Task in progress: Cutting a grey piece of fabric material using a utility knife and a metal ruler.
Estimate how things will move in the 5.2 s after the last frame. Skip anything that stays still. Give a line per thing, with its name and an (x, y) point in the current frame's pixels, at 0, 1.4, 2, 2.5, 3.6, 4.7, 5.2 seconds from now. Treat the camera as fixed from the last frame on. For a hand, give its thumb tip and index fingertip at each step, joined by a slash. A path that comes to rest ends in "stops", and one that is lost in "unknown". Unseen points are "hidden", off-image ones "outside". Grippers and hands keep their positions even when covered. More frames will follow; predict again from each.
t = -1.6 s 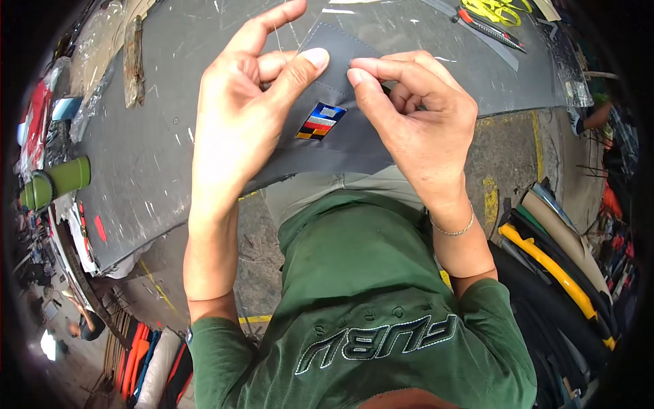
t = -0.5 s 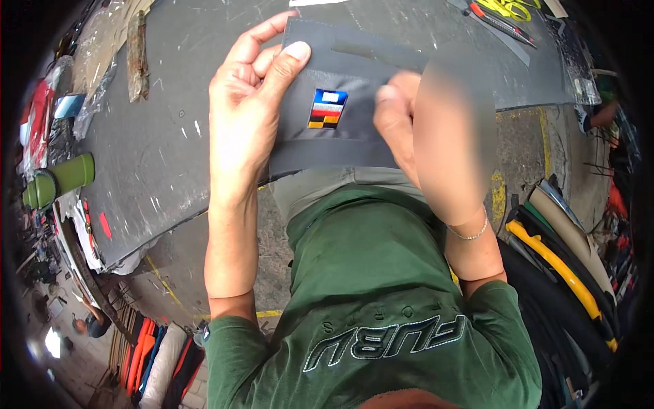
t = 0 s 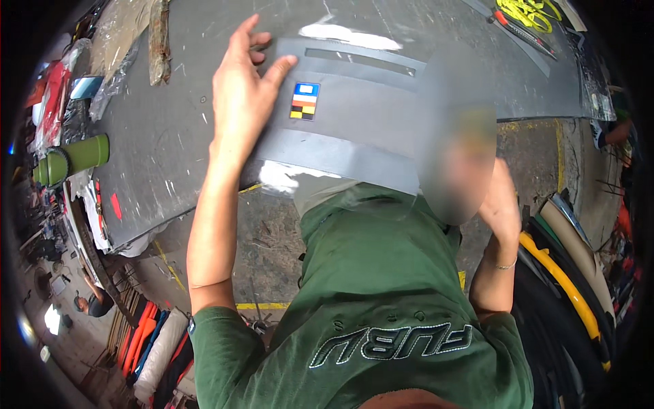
grey fabric panel with flag patch: (347, 115) (376, 124) (379, 120) (293, 92) (300, 102) (301, 116) (298, 110)
black and red utility knife: (524, 35) (524, 35) (524, 35) (524, 35) (533, 50) (526, 57) (516, 53)
left hand: (297, 59)/(261, 20) (323, 123)/(293, 86) (325, 146)/(296, 79) (283, 89)/(271, 66) (291, 107)/(293, 81) (286, 107)/(292, 89) (287, 98)/(287, 78)
right hand: (452, 159)/(459, 164) (468, 135)/(481, 131) (461, 135)/(468, 123) (507, 127)/(497, 116) (537, 71)/(542, 46) (520, 58)/(529, 44) (512, 59)/(524, 52)

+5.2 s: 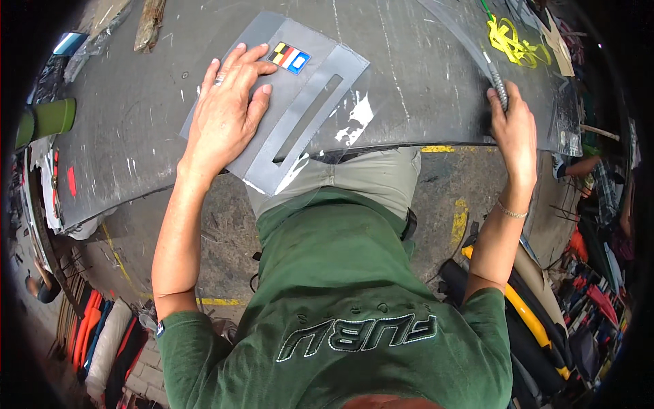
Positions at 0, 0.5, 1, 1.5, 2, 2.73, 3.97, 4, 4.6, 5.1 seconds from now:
grey fabric panel with flag patch: (278, 102) (285, 107) (287, 108) (289, 109) (290, 110) (289, 110) (340, 123) stops
black and red utility knife: (498, 84) (417, 105) (388, 84) (384, 85) (382, 85) (376, 82) (380, 92) stops
left hand: (270, 88)/(274, 68) (337, 70)/(347, 52) (332, 72)/(341, 49) unknown
right hand: (493, 89)/(505, 84) (414, 120)/(412, 83) (406, 101)/(383, 68) (406, 102)/(380, 72) (408, 101)/(380, 72) (410, 101)/(372, 71) (397, 111)/(381, 71) (397, 112)/(383, 72) (397, 116)/(380, 76) (397, 118)/(379, 76)

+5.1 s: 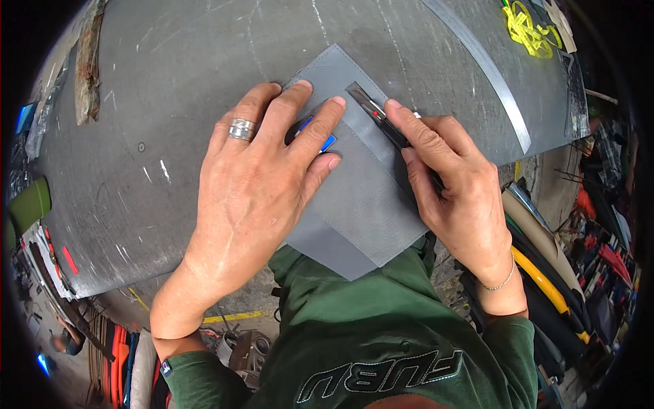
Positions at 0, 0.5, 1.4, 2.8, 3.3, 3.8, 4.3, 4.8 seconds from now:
grey fabric panel with flag patch: (349, 172) (349, 170) (374, 162) (286, 126) (287, 118) (307, 111) stops
black and red utility knife: (390, 128) (385, 121) (524, 157) (499, 189) (492, 206) (424, 234) (437, 241) (438, 196)
long metal ruler: (485, 61) (485, 61) (485, 61) (450, 96) (470, 96) (358, 88) (377, 137) (376, 135)
left hand: (324, 160)/(343, 105) (324, 162)/(342, 106) (339, 75)/(333, 61) (277, 138)/(257, 83) (300, 110)/(282, 46) (327, 87)/(289, 25) (348, 78)/(310, 3) (349, 83)/(311, 11)
right hand: (418, 158)/(394, 109) (424, 168)/(391, 110) (469, 190)/(482, 151) (475, 200)/(510, 178) (474, 200)/(498, 170) (408, 239)/(429, 201) (422, 243)/(422, 221) (421, 206)/(406, 188)

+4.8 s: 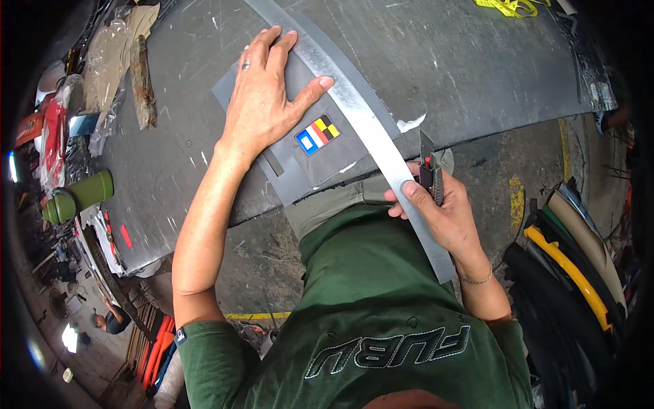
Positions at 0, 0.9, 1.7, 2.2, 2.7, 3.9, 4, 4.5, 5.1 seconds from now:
black and red utility knife: (430, 174) (428, 157) (427, 158) (425, 155) (425, 153) (426, 172) stops
left hand: (332, 85)/(293, 37) (337, 92)/(290, 33) (337, 93)/(289, 33) (337, 93)/(288, 32) (333, 89)/(289, 31) (336, 98)/(286, 36) (336, 99)/(287, 36) unknown
right hand: (409, 182)/(400, 169) (403, 166)/(398, 170) (404, 166)/(396, 166) (404, 165)/(394, 165) (404, 165)/(394, 164) (402, 179)/(402, 176) (402, 178)/(402, 176) (405, 176)/(401, 176) (406, 173)/(402, 177)

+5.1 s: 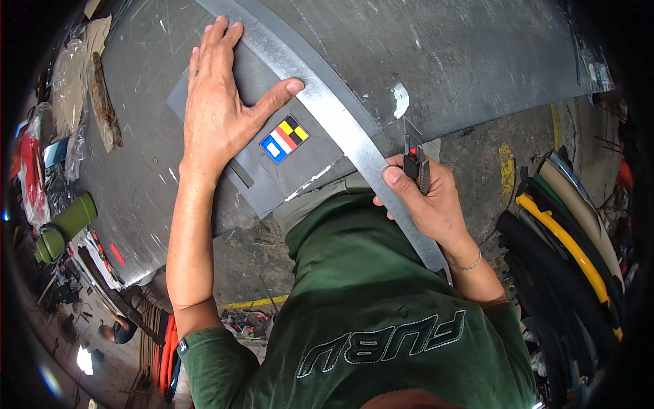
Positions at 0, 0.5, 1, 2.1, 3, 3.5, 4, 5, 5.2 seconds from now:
long metal ruler: (334, 119) (334, 119) (335, 119) (326, 98) (327, 99) (330, 102) (333, 104) (344, 118) (342, 120)

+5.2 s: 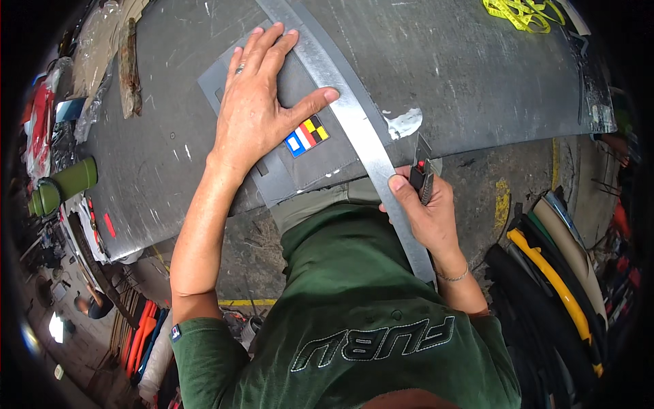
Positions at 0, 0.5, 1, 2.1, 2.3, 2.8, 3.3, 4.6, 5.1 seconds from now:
black and red utility knife: (421, 172) (424, 172) (426, 174) (417, 159) (417, 159) (418, 160) (419, 166) (415, 160) (453, 165)
long metal ruler: (359, 128) (354, 116) (353, 113) (362, 132) (363, 134) (363, 135) (360, 128) (366, 133) (370, 138)
right hand: (394, 177)/(390, 176) (397, 178)/(392, 176) (398, 177)/(393, 177) (393, 169)/(386, 168) (393, 171)/(387, 168) (393, 172)/(387, 168) (394, 172)/(387, 170) (393, 169)/(389, 166) (441, 157)/(426, 158)

